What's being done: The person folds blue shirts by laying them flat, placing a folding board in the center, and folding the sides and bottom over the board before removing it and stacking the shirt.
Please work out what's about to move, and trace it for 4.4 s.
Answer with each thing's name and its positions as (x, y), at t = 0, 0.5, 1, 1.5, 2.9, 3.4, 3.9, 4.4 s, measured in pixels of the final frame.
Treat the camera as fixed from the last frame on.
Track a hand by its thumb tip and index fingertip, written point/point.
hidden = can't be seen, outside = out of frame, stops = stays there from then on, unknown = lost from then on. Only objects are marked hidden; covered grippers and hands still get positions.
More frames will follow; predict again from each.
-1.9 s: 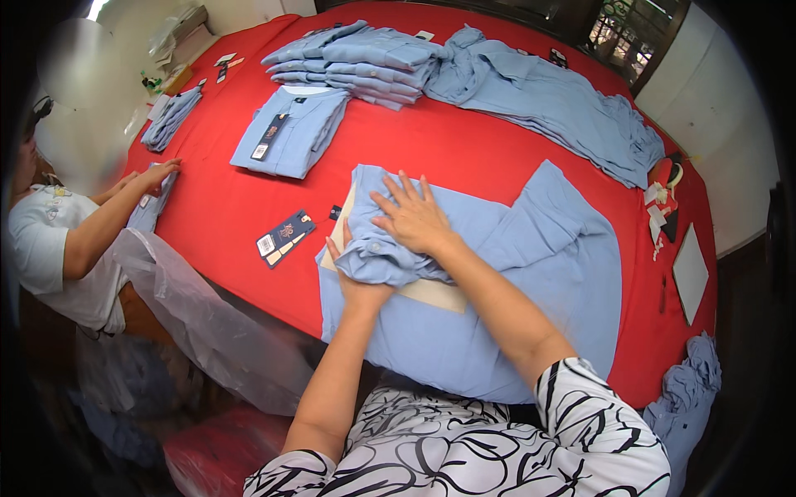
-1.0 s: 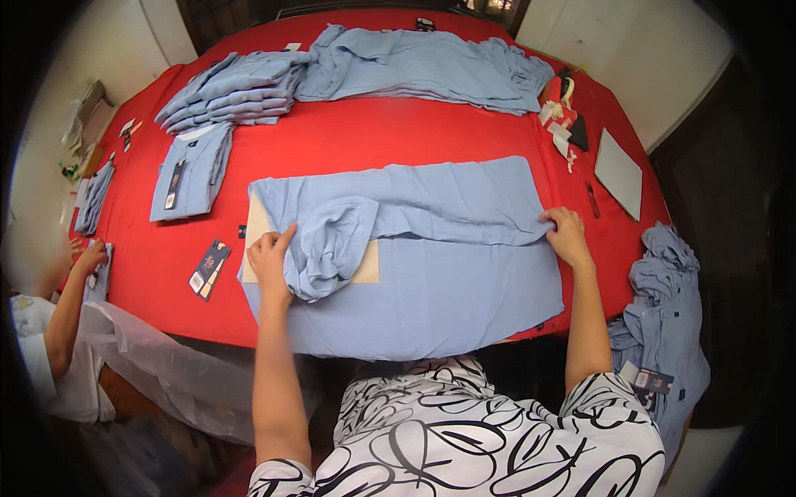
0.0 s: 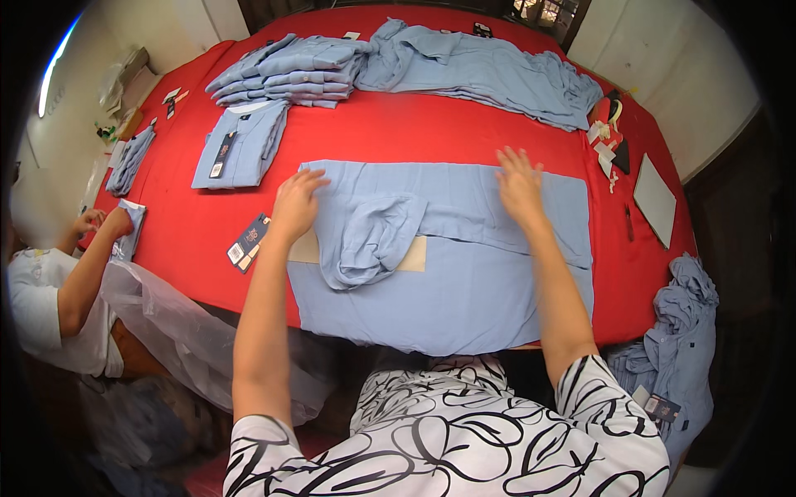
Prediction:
light blue shirt: (442, 248) (444, 254) (441, 253) (441, 265) (436, 263) (446, 227) (454, 217) (438, 216)
left hand: (309, 198)/(325, 174) (338, 175)/(326, 157) (320, 273)/(334, 224) (323, 273)/(329, 244) (311, 212)/(324, 227) (335, 233)/(314, 230) (316, 201)/(309, 195) (324, 207)/(313, 200)
right hand: (496, 175)/(501, 151) (556, 194)/(575, 180) (398, 295)/(374, 282) (455, 233)/(458, 215) (373, 337)/(381, 332) (521, 310)/(531, 295) (597, 193)/(595, 190) (589, 202)/(593, 199)

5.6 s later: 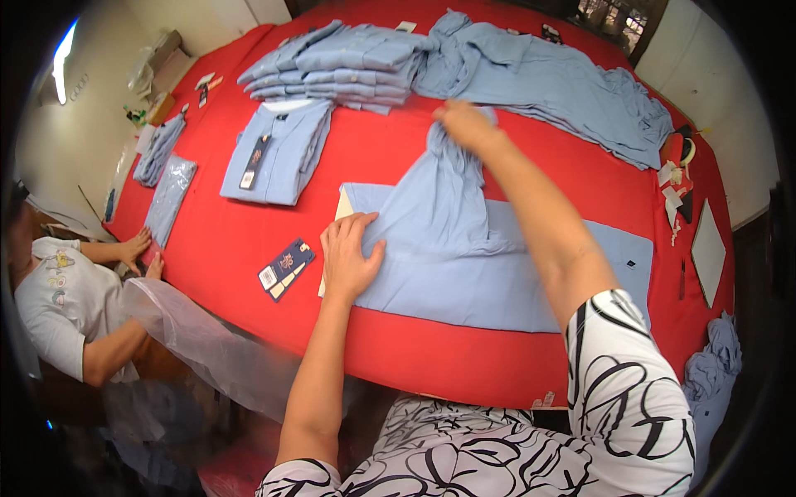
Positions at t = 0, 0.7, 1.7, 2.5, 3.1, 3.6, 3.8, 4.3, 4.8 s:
light blue shirt: (473, 261) (497, 263) (466, 257) (442, 262) (434, 251) (534, 275) (519, 258) (517, 268) (514, 274)
cardboard folding board: (343, 206) (343, 206) (343, 206) (343, 206) (353, 300) (436, 314) (493, 344) (514, 343) (510, 350)
left hand: (379, 241)/(374, 219) (363, 244)/(363, 230) (519, 300)/(529, 266) (525, 250)/(499, 217) (371, 242)/(354, 247) (455, 325)/(446, 317) (453, 304)/(437, 292) (467, 327)/(452, 318) (456, 327)/(447, 327)
right hand: (448, 128)/(439, 123) (585, 301)/(568, 289) (534, 281)/(541, 253) (577, 299)/(560, 285) (541, 280)/(541, 254) (465, 312)/(472, 276) (477, 312)/(474, 279) (563, 322)/(565, 316) (554, 322)/(552, 325)

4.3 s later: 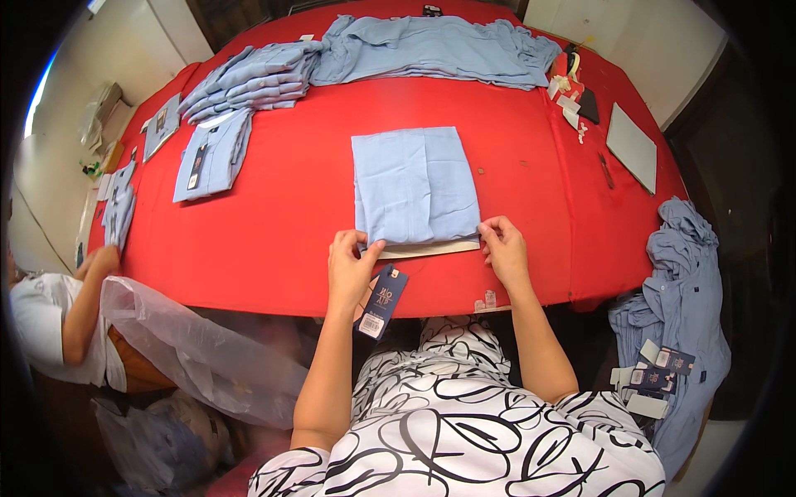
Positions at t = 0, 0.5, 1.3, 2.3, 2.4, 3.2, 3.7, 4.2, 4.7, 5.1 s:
light blue shirt: (414, 186) (414, 191) (413, 196) (421, 228) (421, 230) (427, 237) (424, 235) (425, 219) (207, 160) (232, 183)
cardboard folding board: (429, 248) (428, 255) hidden (401, 162) (385, 165) (422, 167) (408, 168) (409, 157) (205, 112) (229, 140)
left hand: (383, 247)/(370, 244) (373, 249)/(369, 255) (372, 258)/(352, 247) (355, 170)/(354, 162) (361, 173)/(361, 161) (404, 172)/(401, 165) (358, 182)/(346, 189) (367, 175)/(364, 155) (166, 136)/(171, 124) (208, 146)/(211, 140)
right hand: (481, 227)/(483, 224) (469, 228)/(472, 234) (467, 235)/(482, 209) (439, 148)/(444, 131) (404, 155)/(409, 140) (452, 154)/(453, 156) (470, 172)/(469, 162) (462, 168)/(447, 148) (237, 112)/(226, 105) (285, 121)/(278, 121)

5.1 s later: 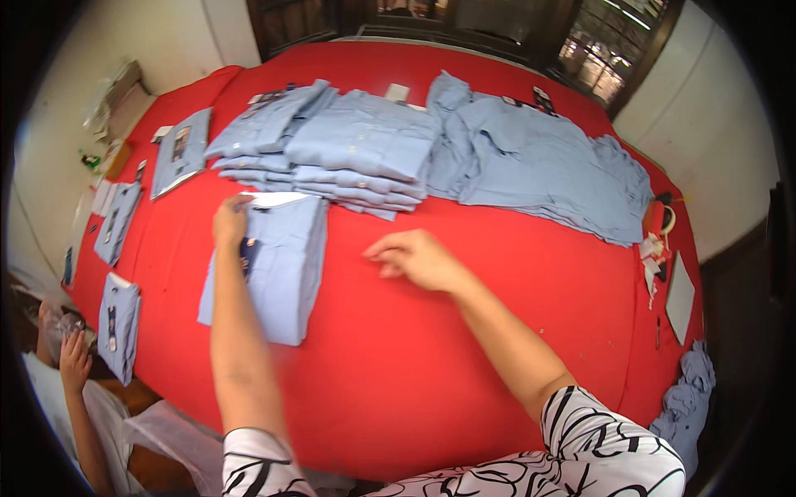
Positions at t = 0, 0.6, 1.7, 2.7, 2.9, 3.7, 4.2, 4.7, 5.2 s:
light blue shirt: (274, 263) (254, 260) stops
light blue shirt: (541, 162) (533, 170) (516, 371) (520, 358) (508, 306) (524, 338) (520, 356) (511, 360) (508, 346)
left hand: (246, 205)/(251, 196) (203, 161)/(201, 152) (340, 450)/(330, 436) (429, 217)/(444, 210) (421, 181)/(407, 169) (413, 451)/(398, 453) (414, 452)/(397, 449) (383, 458)/(365, 435) (422, 267)/(413, 262)
right hand: (387, 244)/(373, 237) (487, 247)/(490, 254) (619, 418)/(618, 413) (661, 295)/(657, 297) (630, 259)/(631, 240) (602, 408)/(610, 396) (618, 413)/(626, 406) (624, 424)/(627, 419) (636, 262)/(641, 258)

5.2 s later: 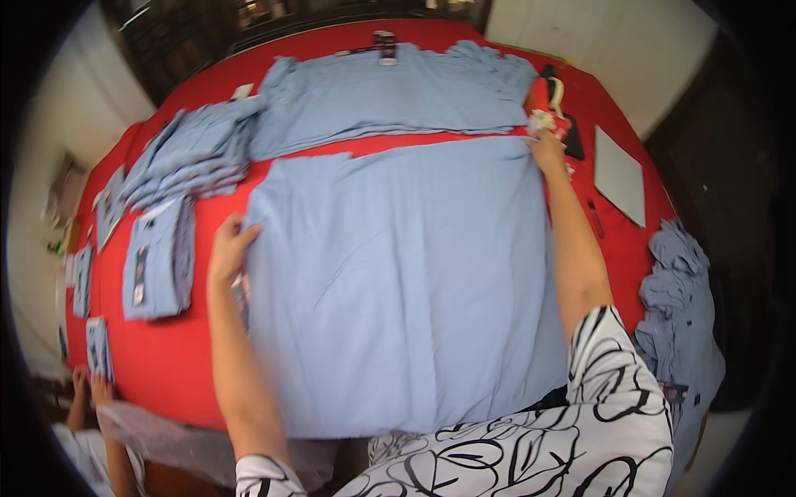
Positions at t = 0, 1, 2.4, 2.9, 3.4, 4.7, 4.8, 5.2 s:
light blue shirt: (404, 280) (400, 293) (400, 293) (400, 293) (409, 288) (412, 328) (415, 333) (406, 328)
cardboard folding board: (619, 175) (576, 143) (298, 315) (303, 311) (302, 312) (349, 346) stops
left hand: (259, 228)/(253, 226) (286, 322)/(265, 298) (311, 316)/(276, 291) (313, 316)/(273, 290) (318, 321)/(278, 293) (284, 328)/(276, 321) stops
right hand: (526, 143)/(533, 137) (608, 153)/(596, 132) (339, 247)/(314, 241) (463, 255)/(473, 229) (323, 176)/(325, 155) (545, 216)/(543, 206) (567, 255)/(561, 241) (519, 190)/(525, 184)

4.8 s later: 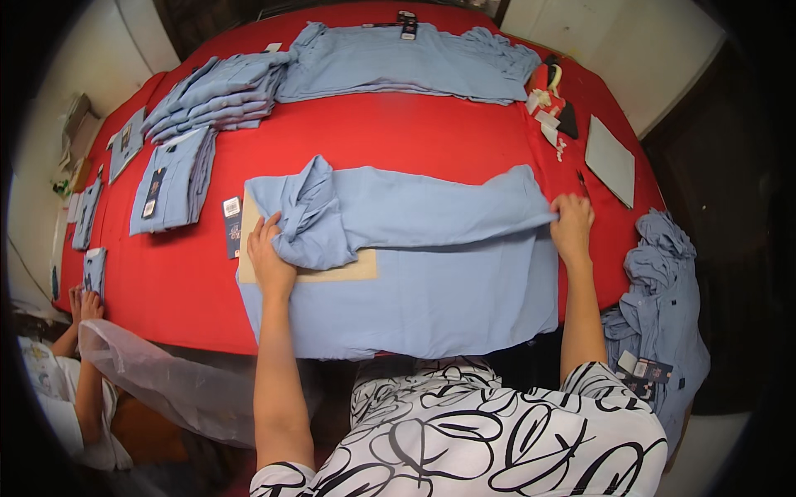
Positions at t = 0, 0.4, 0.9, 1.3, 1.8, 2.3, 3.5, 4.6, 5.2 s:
cardboard folding board: (348, 267) (348, 267) (352, 262) (350, 259) (351, 262) (353, 260) (321, 265) stops
left hand: (288, 242)/(282, 236) (287, 245)/(279, 237) (282, 246)/(276, 236) (279, 242)/(274, 231) (286, 243)/(279, 233) (287, 242)/(280, 232) (291, 246)/(287, 236) (299, 246)/(290, 224) (313, 240)/(292, 224)
right hand: (557, 214)/(552, 200) (518, 155)/(524, 152) (545, 226)/(552, 213) (560, 304)/(567, 299) (538, 175)/(548, 176) (547, 160)/(555, 158) (390, 341)/(362, 324) (437, 181)/(438, 172) (436, 214)/(438, 192)

